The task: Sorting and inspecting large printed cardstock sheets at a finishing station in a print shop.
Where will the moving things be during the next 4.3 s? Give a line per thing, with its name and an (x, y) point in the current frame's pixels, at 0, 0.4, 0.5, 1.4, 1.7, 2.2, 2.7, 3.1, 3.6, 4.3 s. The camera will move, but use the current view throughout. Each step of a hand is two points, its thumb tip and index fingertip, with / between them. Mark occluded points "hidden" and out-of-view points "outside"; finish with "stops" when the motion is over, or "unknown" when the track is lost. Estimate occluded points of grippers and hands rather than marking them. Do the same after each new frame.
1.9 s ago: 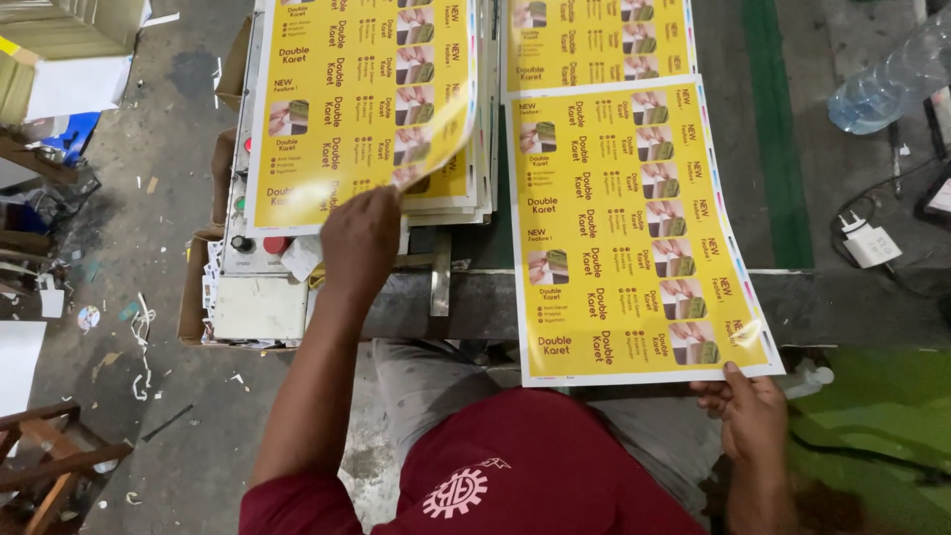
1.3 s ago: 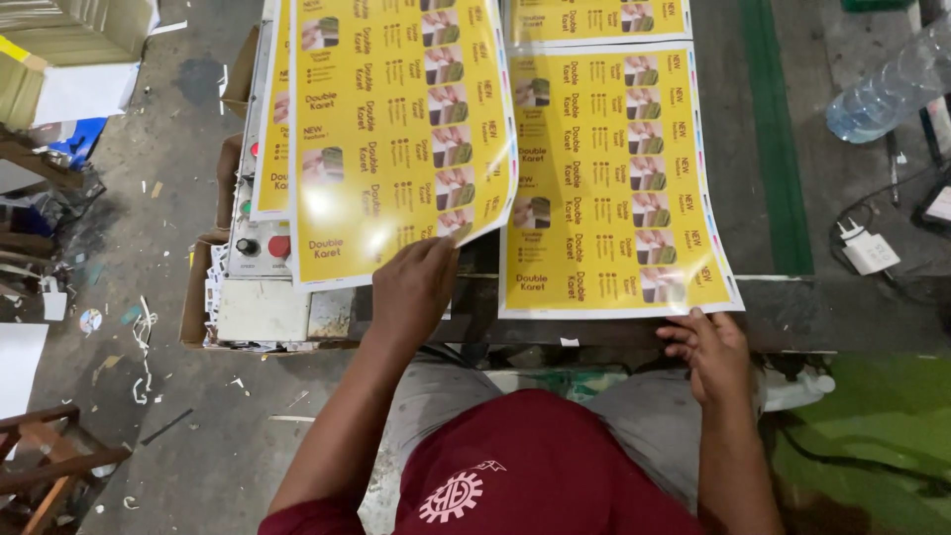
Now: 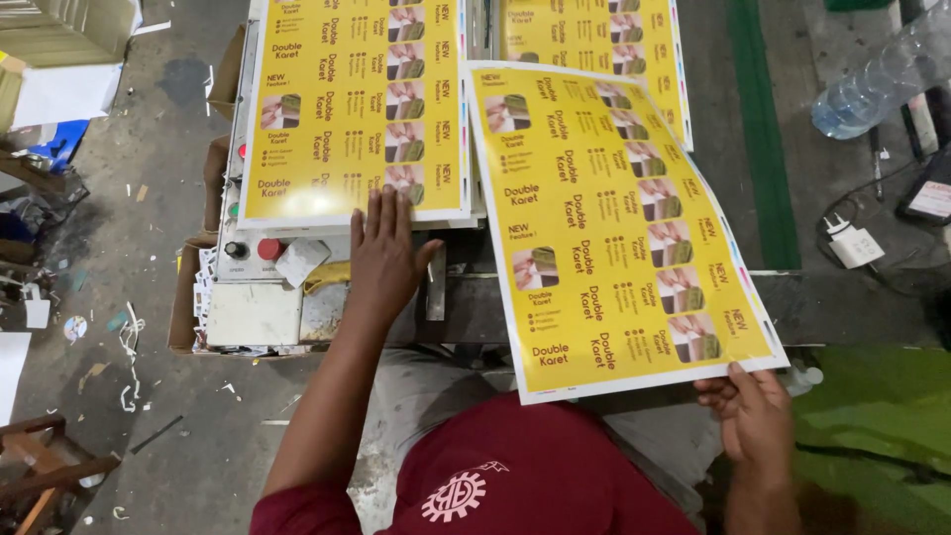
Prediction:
yellow printed sheet: (617, 238) (627, 242) (624, 242) (578, 31) (578, 31) (578, 31) (578, 31) (578, 31) (578, 31) hidden
yellow printed sheet: (360, 97) (359, 106) (350, 99) (432, 174) (484, 185) (606, 223) (628, 242) (607, 214) (600, 150) (600, 150)
yellow printed sheet: hidden hidden hidden (287, 102) (287, 102) (287, 102) (355, 105) (376, 131) (391, 159) (539, 206)
left hand: (438, 239)/(397, 195) (388, 201)/(388, 200) (374, 188)/(372, 181) (524, 308)/(520, 298) (567, 329)/(566, 309) (437, 243)/(399, 196) (379, 184)/(378, 191) (429, 232)/(427, 227) (479, 282)/(476, 279) (467, 240)/(464, 221)
right hand: (735, 368)/(728, 353) (735, 377)/(729, 361) (728, 375)/(722, 361) (622, 332)/(619, 308) (617, 319)/(605, 318) (722, 354)/(714, 349) (730, 372)/(725, 364) (694, 349)/(686, 346) (664, 325)/(664, 304) (681, 330)/(675, 324)

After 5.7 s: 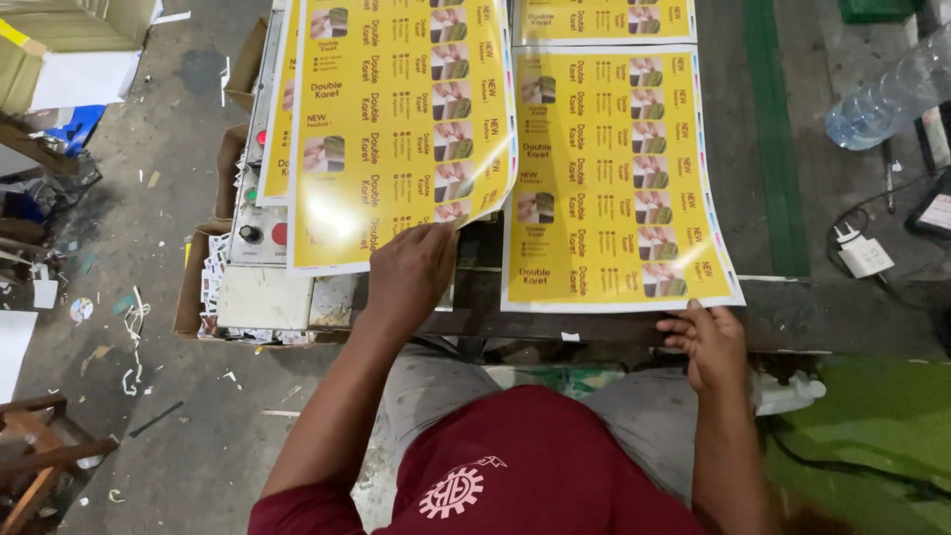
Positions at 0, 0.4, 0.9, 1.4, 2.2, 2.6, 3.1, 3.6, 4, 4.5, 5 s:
yellow printed sheet: (612, 178) (611, 19) (611, 19) (611, 19) (611, 19) (611, 19) hidden hidden hidden hidden hidden
yellow printed sheet: (401, 126) (455, 169) (534, 201) (631, 226) (622, 193) (610, 19) stops
yellow printed sheet: (276, 119) (276, 119) (276, 119) (276, 119) (407, 122) (424, 144) (509, 181) (626, 225) (641, 240) (616, 197) (610, 140)
yellow printed sheet: hidden hidden hidden hidden (286, 106) (286, 106) (286, 106) (286, 106) (378, 91) (391, 114) (385, 124)
left hand: (454, 235)/(452, 232) (542, 302)/(541, 297) (510, 255)/(512, 237) (451, 233)/(419, 193) (454, 228)/(449, 224) (489, 276)/(489, 269) (577, 311)/(578, 295) (460, 223)/(426, 178) (425, 202)/(422, 197) (441, 220)/(434, 222) (450, 230)/(444, 228)
right hand: (693, 304)/(691, 300) (620, 329)/(619, 306) (667, 326)/(660, 321) (734, 369)/(728, 360) (695, 329)/(693, 323) (677, 322)/(678, 301) (641, 321)/(632, 317) (738, 365)/(731, 355) (745, 378)/(740, 368) (707, 327)/(703, 323) (696, 247)/(691, 239)

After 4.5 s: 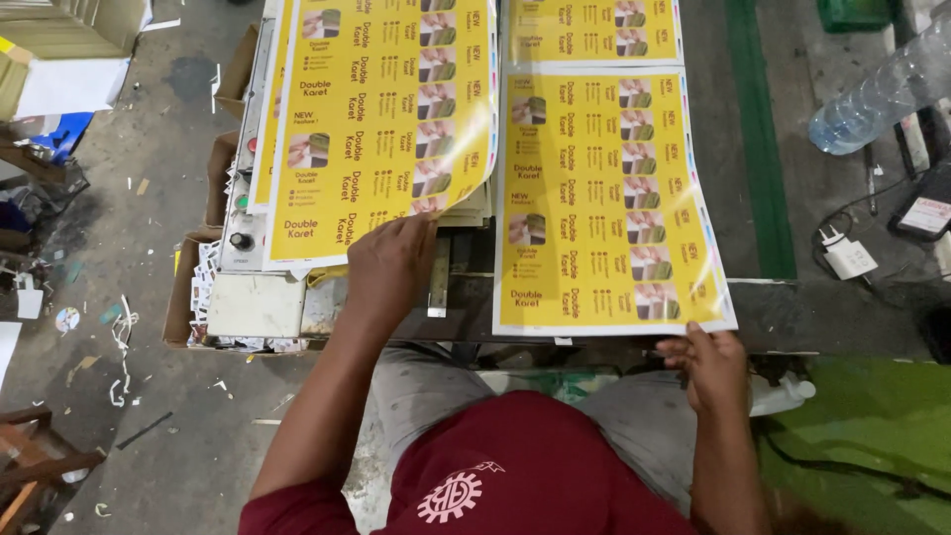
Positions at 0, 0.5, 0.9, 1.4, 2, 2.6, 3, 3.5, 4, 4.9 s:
yellow printed sheet: (606, 201) (600, 145) (602, 75) (602, 75) (602, 75) (602, 75) hidden hidden hidden hidden
yellow printed sheet: (383, 119) (376, 129) (417, 165) (533, 200) (623, 231) (596, 166) outside stops
yellow printed sheet: (264, 119) (264, 119) (264, 119) (264, 119) (371, 94) (380, 118) (460, 158) (573, 211) (640, 230) (599, 171)
yellow printed sheet: hidden hidden hidden hidden hidden (278, 100) (278, 100) (278, 100) (383, 95) (368, 107)
left hand: (433, 225)/(427, 227) (442, 234)/(437, 232) (525, 298)/(520, 295) (475, 219)/(470, 232) (409, 213)/(410, 202) (443, 234)/(439, 227) (555, 317)/(553, 307) (465, 225)/(461, 217) (416, 223)/(411, 207) (448, 265)/(446, 243)
right hand: (697, 329)/(694, 325) (685, 250)/(681, 242) (588, 318)/(580, 298) (679, 326)/(672, 310) (732, 377)/(730, 368) (694, 294)/(694, 286) (599, 335)/(593, 312) (698, 339)/(691, 331) (731, 378)/(726, 369) (693, 326)/(696, 306)

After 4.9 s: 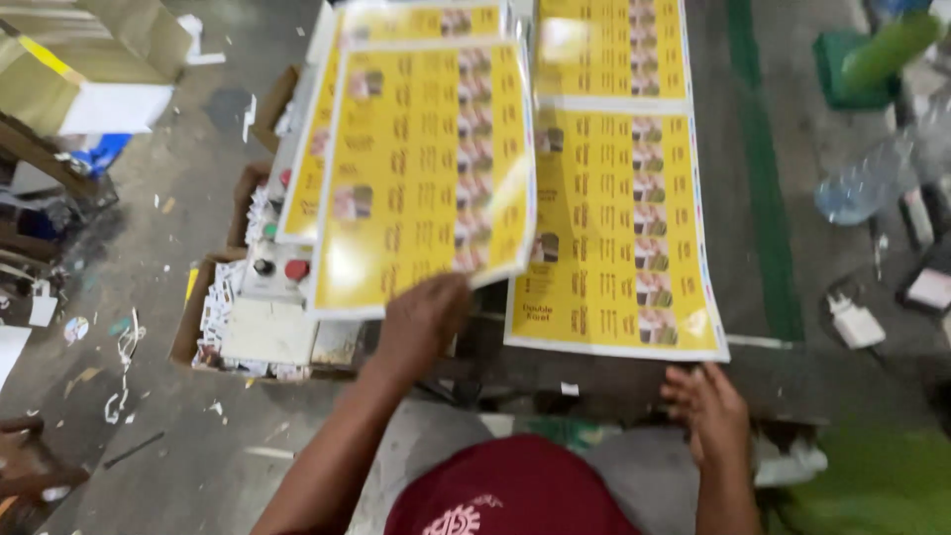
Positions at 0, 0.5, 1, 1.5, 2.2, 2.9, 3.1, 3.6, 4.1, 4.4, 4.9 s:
yellow printed sheet: (612, 226) (634, 89) (634, 89) (634, 89) (634, 89) (634, 89) (634, 89) hidden hidden hidden hidden
yellow printed sheet: (426, 171) (503, 247) (621, 277) (639, 304) (621, 244) (642, 117) stops
yellow printed sheet: (312, 134) (312, 134) (312, 134) (401, 138) (437, 187) (514, 257) (544, 272) (665, 298) (624, 286) (619, 238) (615, 102)
yellow printed sheet: hidden hidden hidden hidden (413, 122) (413, 122) (413, 122) (413, 122) (416, 188) (423, 204) (533, 262)
left hand: (463, 304)/(462, 282) (588, 380)/(588, 354) (455, 261)/(415, 215) (412, 233)/(410, 229) (456, 287)/(450, 286) (579, 404)/(581, 382) (516, 330)/(518, 302) (455, 253)/(432, 216) (431, 267)/(432, 269) (445, 287)/(445, 275) (587, 388)/(592, 363)
right hand: (699, 380)/(703, 360) (614, 365)/(603, 351) (738, 411)/(733, 385) (752, 446)/(745, 435) (696, 364)/(692, 355) (595, 378)/(585, 371) (652, 391)/(644, 382) (749, 446)/(743, 437) (691, 431)/(685, 427) (680, 365)/(680, 355) (592, 397)/(587, 373)

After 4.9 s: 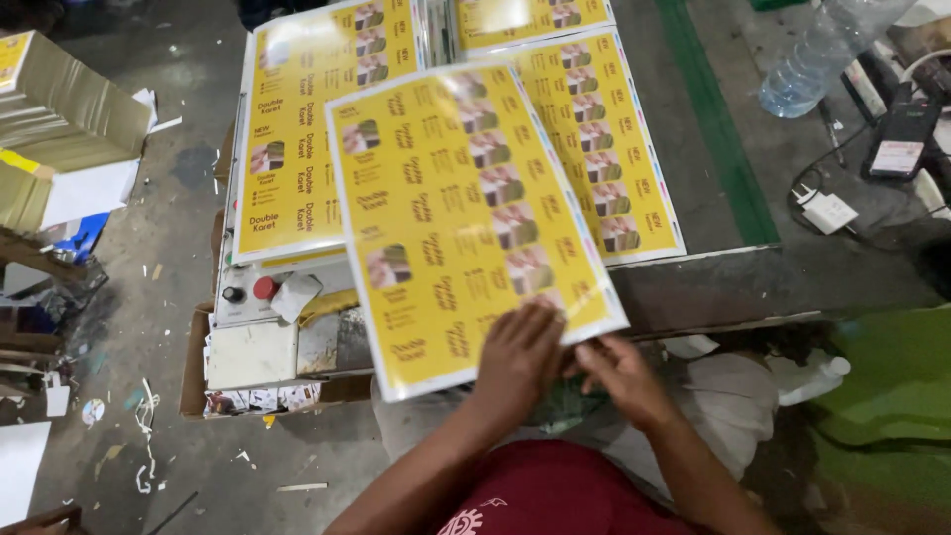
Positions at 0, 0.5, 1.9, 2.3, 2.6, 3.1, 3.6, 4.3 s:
yellow printed sheet: (468, 223) (575, 254) (588, 168) (560, 153) (557, 126) outside stops
yellow printed sheet: (305, 119) (305, 119) (305, 119) (305, 119) (326, 116) (454, 152) (573, 174) (559, 168)
yellow printed sheet: hidden hidden hidden hidden hidden (286, 96) (286, 96) (316, 99)
left hand: (564, 340)/(564, 315) (450, 269)/(448, 238) (395, 234)/(385, 213) (397, 247)/(391, 224) (382, 229)/(381, 219) (570, 288)/(565, 263) (445, 233)/(390, 192) (393, 223)/(393, 202)
right hand: (581, 353)/(575, 332) (701, 353)/(699, 339) (720, 295)/(712, 288) (655, 266)/(651, 261) (658, 222)/(650, 219) (583, 276)/(564, 266) (706, 288)/(702, 277) (692, 293)/(687, 285)

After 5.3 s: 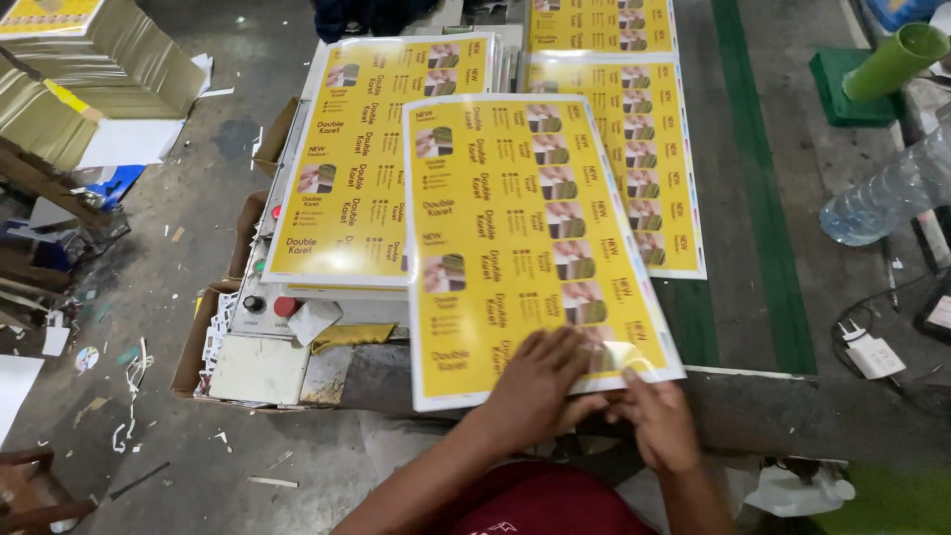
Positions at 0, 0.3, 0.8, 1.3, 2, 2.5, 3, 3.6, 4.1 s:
yellow printed sheet: (532, 245) (601, 263) (648, 273) (627, 266) (647, 120) stops
yellow printed sheet: (364, 156) (364, 156) (406, 155) (427, 189) (488, 232) (566, 273) (643, 290) (620, 265) (631, 211)
yellow printed sheet: hidden hidden hidden hidden (403, 149) (403, 149) (403, 149) (460, 177) (485, 214)
left hand: (601, 399)/(590, 347) (469, 292)/(447, 258) (423, 280)/(427, 265) (449, 295)/(448, 282) (564, 361)/(562, 350) (472, 281)/(474, 271) (450, 302)/(434, 275) (457, 296)/(456, 288) (528, 358)/(527, 350)
right hand: (630, 377)/(618, 369) (714, 398)/(707, 389) (732, 419)/(726, 411) (691, 410)/(686, 405) (597, 390)/(589, 360) (691, 392)/(681, 381) (749, 432)/(741, 424) (694, 409)/(685, 405) (654, 393)/(649, 372)

